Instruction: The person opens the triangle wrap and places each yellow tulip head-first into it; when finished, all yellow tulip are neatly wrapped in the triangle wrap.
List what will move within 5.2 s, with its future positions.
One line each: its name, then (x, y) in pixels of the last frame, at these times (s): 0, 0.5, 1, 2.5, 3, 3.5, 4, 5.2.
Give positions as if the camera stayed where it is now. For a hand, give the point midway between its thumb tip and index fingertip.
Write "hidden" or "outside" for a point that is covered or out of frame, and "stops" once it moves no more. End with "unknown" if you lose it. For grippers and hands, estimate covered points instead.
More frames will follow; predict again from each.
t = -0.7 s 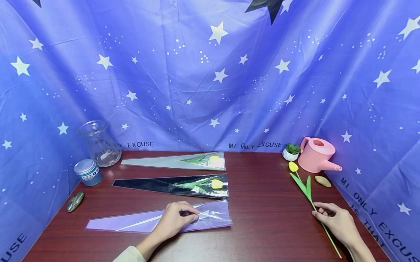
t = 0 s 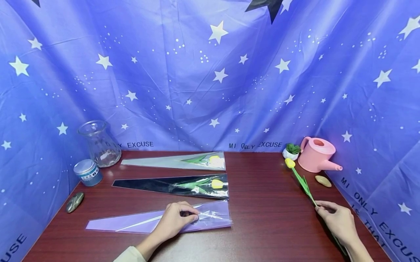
yellow tulip with green stem: (311, 198) (308, 178) (311, 177) (263, 199) (249, 199) (244, 199) (241, 203) (242, 202)
right hand: (320, 207) (311, 189) (305, 187) (255, 205) (241, 207) (234, 209) (254, 194) (263, 191)

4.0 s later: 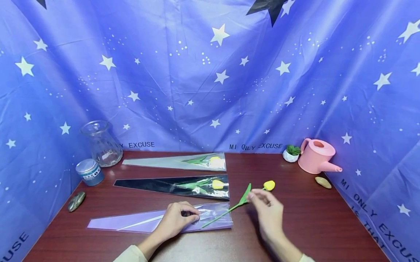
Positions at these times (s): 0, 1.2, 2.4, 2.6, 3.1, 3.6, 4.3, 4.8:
yellow tulip with green stem: (241, 203) (242, 203) (235, 209) (231, 210) (220, 213) (216, 214) stops
right hand: (254, 194) (263, 191) (263, 209) (259, 211) (247, 215) (242, 217) (258, 214) (257, 214)

